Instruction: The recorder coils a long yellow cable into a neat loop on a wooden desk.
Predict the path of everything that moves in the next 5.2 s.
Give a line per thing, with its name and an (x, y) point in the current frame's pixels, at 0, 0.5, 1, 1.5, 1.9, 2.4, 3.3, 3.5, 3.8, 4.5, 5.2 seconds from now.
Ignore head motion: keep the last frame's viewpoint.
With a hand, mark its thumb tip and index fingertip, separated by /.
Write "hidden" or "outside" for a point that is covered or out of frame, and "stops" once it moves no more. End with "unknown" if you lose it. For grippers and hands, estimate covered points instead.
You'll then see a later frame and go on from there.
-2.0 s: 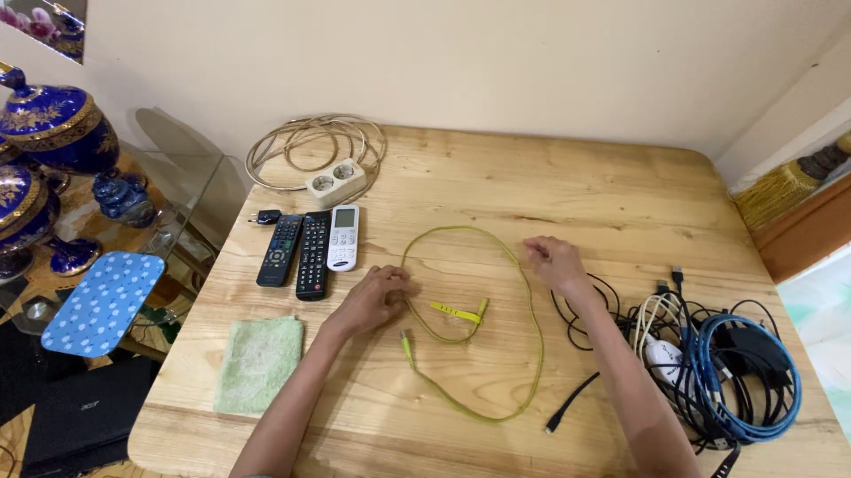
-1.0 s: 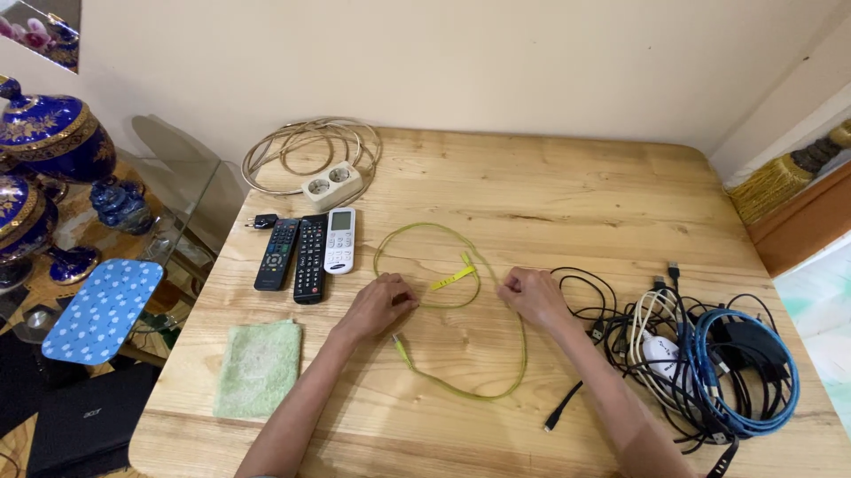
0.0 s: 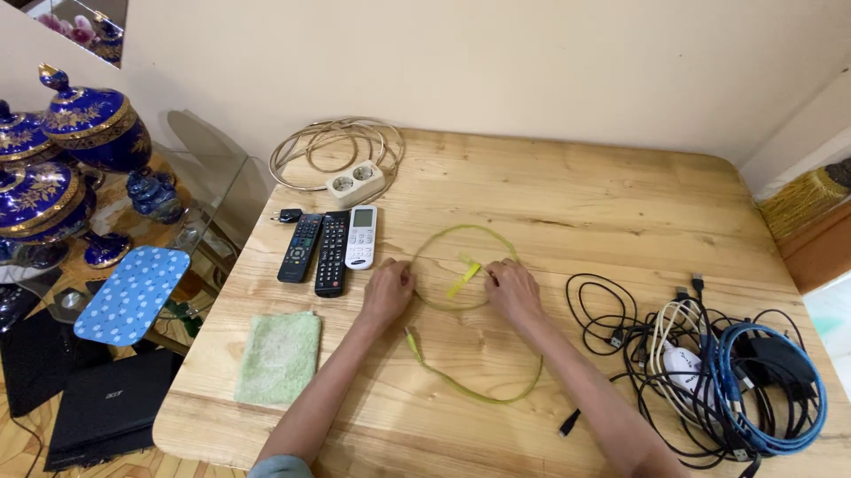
yellow cable with strap: (468, 303) (474, 328) (485, 333) stops
left hand: (411, 275)/(408, 269) (432, 286)/(432, 281) (428, 292)/(428, 279) (448, 264)/(444, 263) (447, 263)/(447, 263) (451, 263)/(450, 260) (445, 260)/(447, 256) (441, 257)/(444, 252) (444, 257)/(446, 252) (416, 276)/(417, 270) (424, 281)/(419, 271)
right hand: (490, 279)/(492, 275) (468, 293)/(460, 285) (493, 256)/(484, 250) (474, 257)/(471, 252) (480, 259)/(475, 255) (472, 259)/(469, 253) (508, 240)/(500, 228) (537, 232)/(530, 220) (558, 243)/(552, 234) (553, 320)/(553, 311) (547, 324)/(550, 322)

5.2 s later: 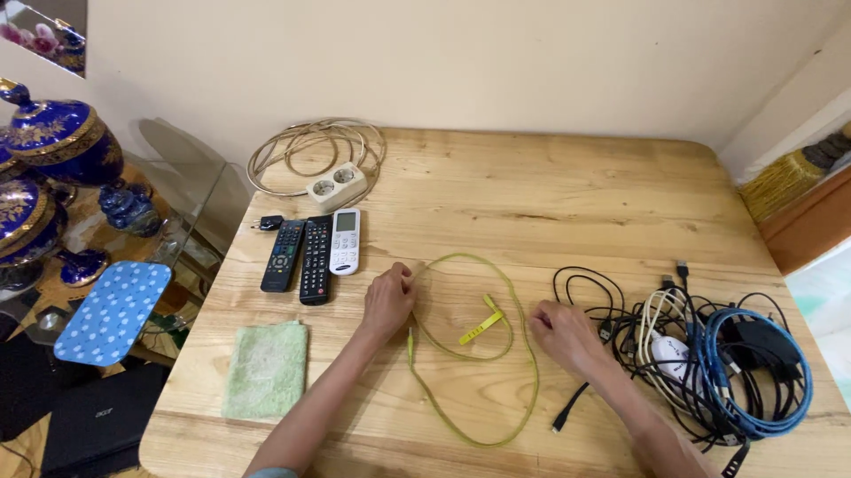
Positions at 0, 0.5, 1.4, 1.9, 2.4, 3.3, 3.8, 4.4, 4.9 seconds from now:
yellow cable with strap: (476, 337) (485, 326) (491, 325) (478, 332) stops
left hand: (411, 283)/(406, 274) (425, 328)/(419, 321) (427, 292)/(425, 281) (428, 300)/(426, 290) (424, 308)/(420, 304) (429, 310)/(427, 304) (432, 307)/(430, 300) (437, 302)/(429, 298) (447, 313)/(435, 308)
right hand: (535, 323)/(538, 320) (516, 295)/(517, 297) (522, 307)/(522, 298) (483, 300)/(468, 298) (496, 310)/(487, 301) (480, 364)/(463, 362) (487, 317)/(486, 309) (448, 329)/(447, 311) (511, 315)/(509, 303)

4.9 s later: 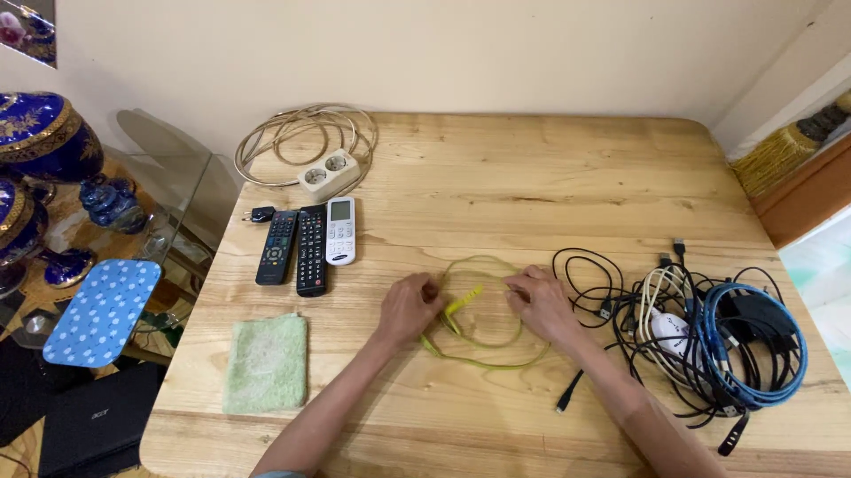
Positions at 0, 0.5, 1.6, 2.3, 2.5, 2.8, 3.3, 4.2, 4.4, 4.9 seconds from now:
left hand: (445, 296)/(434, 292) (435, 277)/(428, 273) (445, 276)/(435, 277) (441, 275)/(438, 273) stops
right hand: (510, 295)/(507, 284) (500, 282)/(499, 276) (456, 274)/(458, 267) stops

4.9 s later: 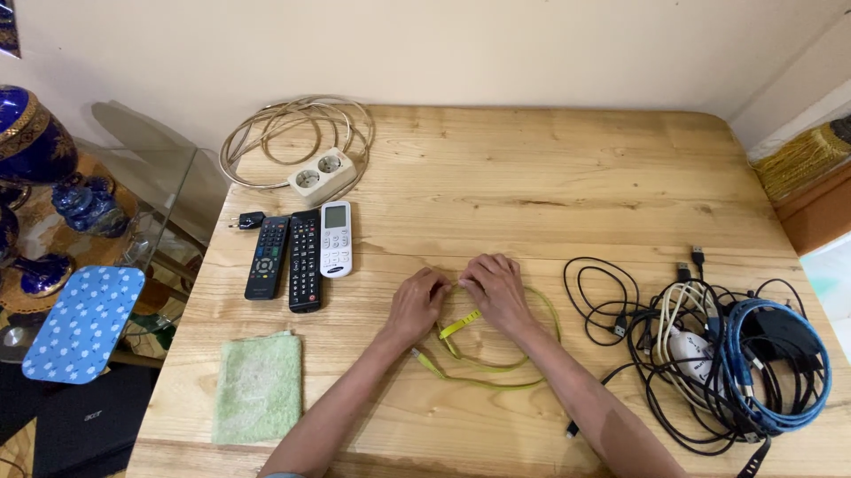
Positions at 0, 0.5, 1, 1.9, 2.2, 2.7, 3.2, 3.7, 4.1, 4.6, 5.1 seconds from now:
left hand: (446, 287)/(446, 284) (446, 290)/(447, 286) (445, 283)/(443, 279) (447, 287)/(455, 279) (448, 285)/(455, 276) (444, 287)/(459, 270) (439, 281)/(442, 274) (443, 288)/(442, 281) stops
right hand: (461, 284)/(466, 279) (462, 281)/(466, 279) (462, 283)/(463, 277) (462, 283)/(466, 282) (468, 278)/(467, 278) (500, 270)/(493, 254) (501, 262)/(494, 251) (463, 283)/(461, 276) (461, 282)/(459, 277) (469, 280)/(459, 272) (468, 282)/(455, 277)

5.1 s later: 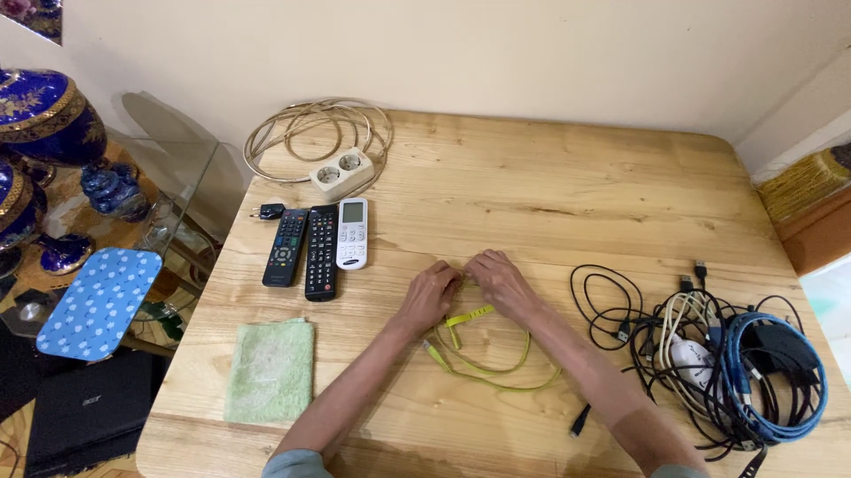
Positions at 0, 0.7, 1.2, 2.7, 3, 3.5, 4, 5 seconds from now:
left hand: (453, 283)/(459, 276) (454, 280)/(456, 274) (455, 284)/(463, 273) (504, 277)/(504, 274) (502, 275)/(512, 272) (488, 283)/(506, 269) (477, 253)/(493, 244) (489, 277)/(494, 276)
right hand: (480, 280)/(469, 274) (482, 271)/(477, 266) (478, 269)/(480, 266) (523, 281)/(525, 277) (524, 281)/(520, 271) (529, 286)/(517, 272) (548, 270)/(545, 259) (518, 284)/(511, 278)

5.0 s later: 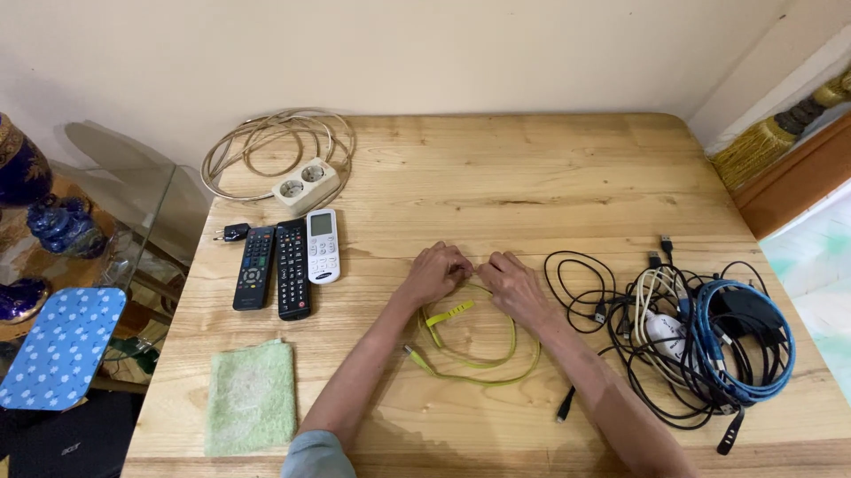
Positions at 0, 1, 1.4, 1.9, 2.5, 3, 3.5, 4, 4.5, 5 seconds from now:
yellow cable with strap: (471, 327) (473, 321) (471, 324) (462, 329) (457, 324) (456, 328) (450, 327) (453, 321) (459, 322) (456, 328)
left hand: (463, 275)/(468, 273) (412, 287)/(412, 283) (418, 352)/(405, 332) (393, 355)/(390, 353) (400, 305)/(412, 291) (405, 294)/(389, 290) (394, 311)/(390, 311) (406, 292)/(404, 287) (426, 295)/(423, 287) (425, 291)/(425, 283)
right hand: (492, 279)/(484, 274) (535, 300)/(534, 290) (532, 316)/(527, 314) (521, 317)/(523, 322) (492, 323)/(501, 305) (491, 325)/(492, 303) (492, 324)/(490, 302) (492, 323)/(489, 303) (486, 315)/(488, 291) (468, 300)/(460, 282)

